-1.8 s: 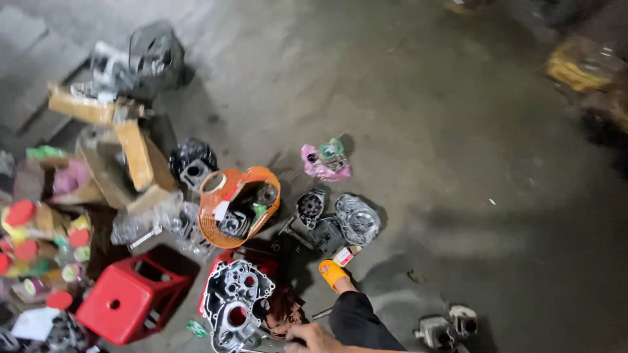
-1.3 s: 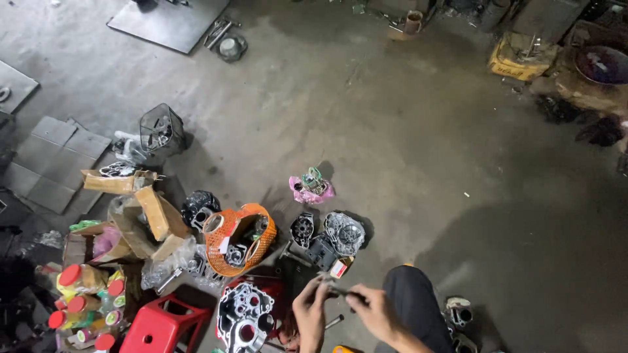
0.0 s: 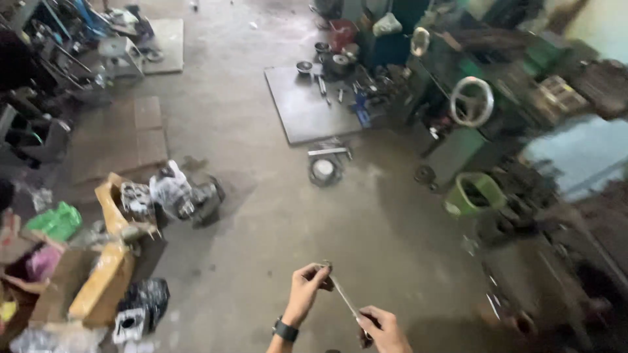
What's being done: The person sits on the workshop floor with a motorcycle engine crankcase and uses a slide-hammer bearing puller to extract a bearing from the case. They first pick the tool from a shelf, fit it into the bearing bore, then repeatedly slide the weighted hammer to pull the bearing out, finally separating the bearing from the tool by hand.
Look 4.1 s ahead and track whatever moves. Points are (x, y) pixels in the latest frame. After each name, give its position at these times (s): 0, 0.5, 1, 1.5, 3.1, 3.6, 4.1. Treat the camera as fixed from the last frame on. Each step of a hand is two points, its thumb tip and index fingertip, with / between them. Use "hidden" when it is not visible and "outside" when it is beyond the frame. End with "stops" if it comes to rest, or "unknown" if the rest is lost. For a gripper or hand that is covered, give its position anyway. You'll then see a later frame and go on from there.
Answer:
silver combination wrench: (345, 297) (276, 137) (253, 35) outside hidden hidden outside
left hand: (326, 268)/(330, 274) (256, 123)/(259, 128) (238, 48)/(238, 50) outside outside outside outside
right hand: (360, 319)/(356, 319) (295, 145)/(294, 145) (260, 21)/(260, 24) outside/(252, 2) unknown

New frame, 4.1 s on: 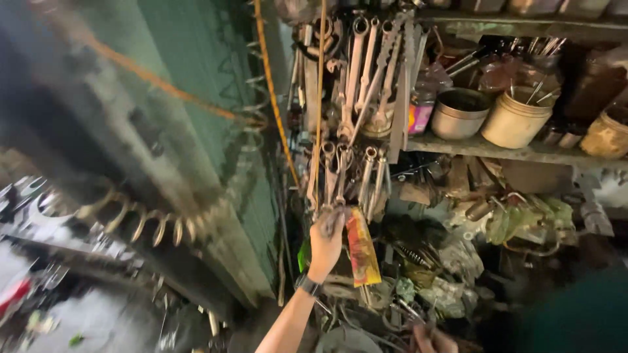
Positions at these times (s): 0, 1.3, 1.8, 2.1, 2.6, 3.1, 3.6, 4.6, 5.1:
silver combination wrench: (412, 314) (378, 249) (385, 253) (385, 256) (391, 261) (388, 269) (369, 266) hidden hidden
left hand: (342, 216)/(345, 211) (344, 125)/(343, 105) (347, 126)/(346, 115) (349, 115)/(347, 113) (350, 124)/(349, 119) (350, 132)/(348, 125) (353, 169)/(345, 145) outside unknown
right hand: (418, 325)/(414, 332) (378, 250)/(372, 250) (378, 251)/(372, 254) (380, 255)/(374, 256) (383, 262)/(378, 262) (383, 267)/(378, 279) (361, 268)/(368, 259) unknown

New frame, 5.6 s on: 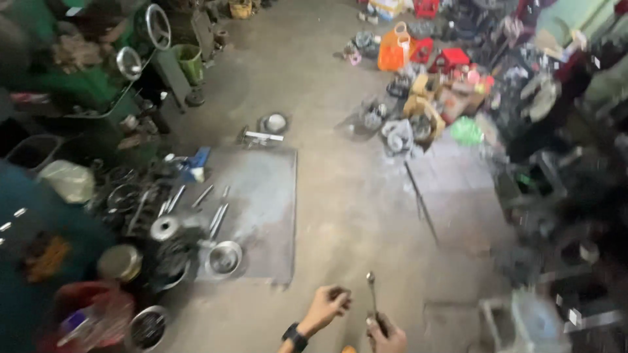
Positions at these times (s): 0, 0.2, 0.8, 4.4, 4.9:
silver combination wrench: (374, 302) (373, 238) (350, 109) outside outside
left hand: (346, 294)/(351, 296) (339, 243)/(342, 244) (325, 138)/(326, 138) outside unknown
right hand: (371, 322)/(371, 319) (375, 251)/(375, 251) (356, 116)/(355, 118) outside outside

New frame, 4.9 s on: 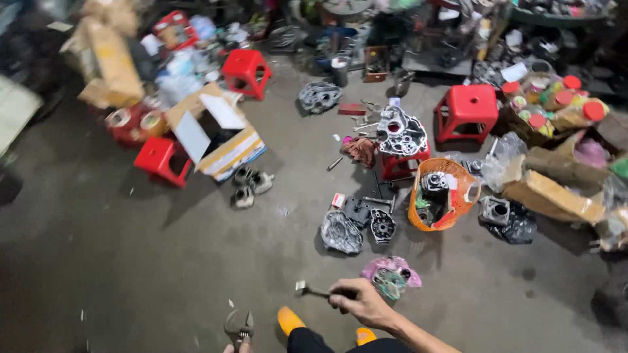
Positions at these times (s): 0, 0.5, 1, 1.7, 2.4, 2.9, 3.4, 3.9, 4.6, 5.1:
silver combination wrench: (322, 293) (271, 178) (343, 123) (393, 122) (391, 125) (397, 127) (396, 122) (397, 123) (398, 120) (407, 123)
large adjustable wrench: (291, 298) (234, 167) (319, 88) (363, 95) (382, 112) (379, 125) (374, 124) (375, 125) (376, 122) (375, 116)
right hand: (333, 298)/(331, 298) (276, 186)/(277, 186) (338, 126)/(339, 131) (390, 123)/(391, 125) (383, 119)/(389, 122) (388, 121)/(392, 125) (389, 117)/(395, 123) (390, 117)/(397, 124) (391, 114)/(398, 120) (402, 123)/(405, 123)

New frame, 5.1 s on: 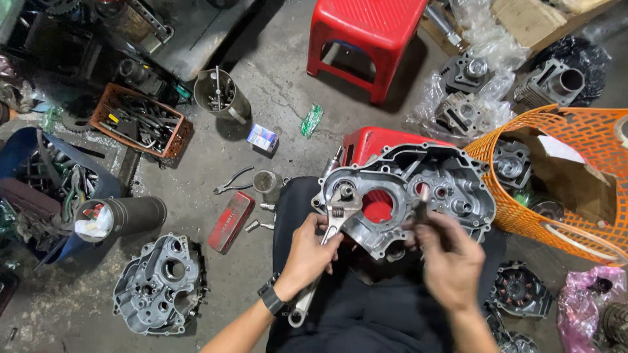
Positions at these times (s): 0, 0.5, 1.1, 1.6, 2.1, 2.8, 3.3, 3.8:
silver combination wrench: (423, 208) (386, 175) (359, 174) (372, 188) (367, 213) (366, 215) (243, 265) (239, 267)
large adjustable wrench: (319, 257) (318, 264) (316, 266) (315, 269) (316, 269) (304, 273) (252, 257) (233, 284)
left hand: (341, 236)/(332, 225) (336, 227)/(344, 235) (336, 225)/(345, 232) (338, 228)/(344, 236) (338, 227)/(343, 239) (331, 234)/(335, 242) (276, 258)/(279, 260) (239, 281)/(231, 272)
right hand: (420, 223)/(418, 211) (383, 178)/(388, 172) (365, 171)/(370, 160) (380, 187)/(390, 184) (377, 226)/(375, 225) (378, 231)/(377, 229) (276, 295)/(275, 275) (274, 328)/(273, 313)

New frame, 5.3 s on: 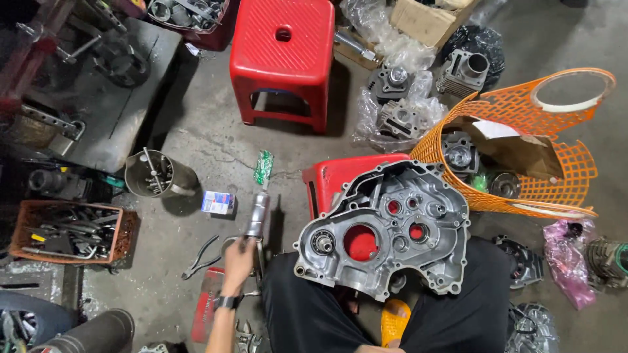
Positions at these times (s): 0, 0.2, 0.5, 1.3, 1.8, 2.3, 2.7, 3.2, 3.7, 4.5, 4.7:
steel slide-hammer puller: (256, 218) (209, 231) (140, 299) (337, 237) (352, 246) (350, 250) (345, 237) (345, 244) (342, 244) (344, 247) (342, 242)
left hand: (253, 240)/(249, 243) (206, 259)/(199, 253) (181, 313)/(187, 284) (369, 264)/(348, 234) (381, 270)/(355, 231) (382, 280)/(354, 228) (386, 284)/(353, 229) (381, 280)/(353, 233) (379, 278)/(349, 231) stops

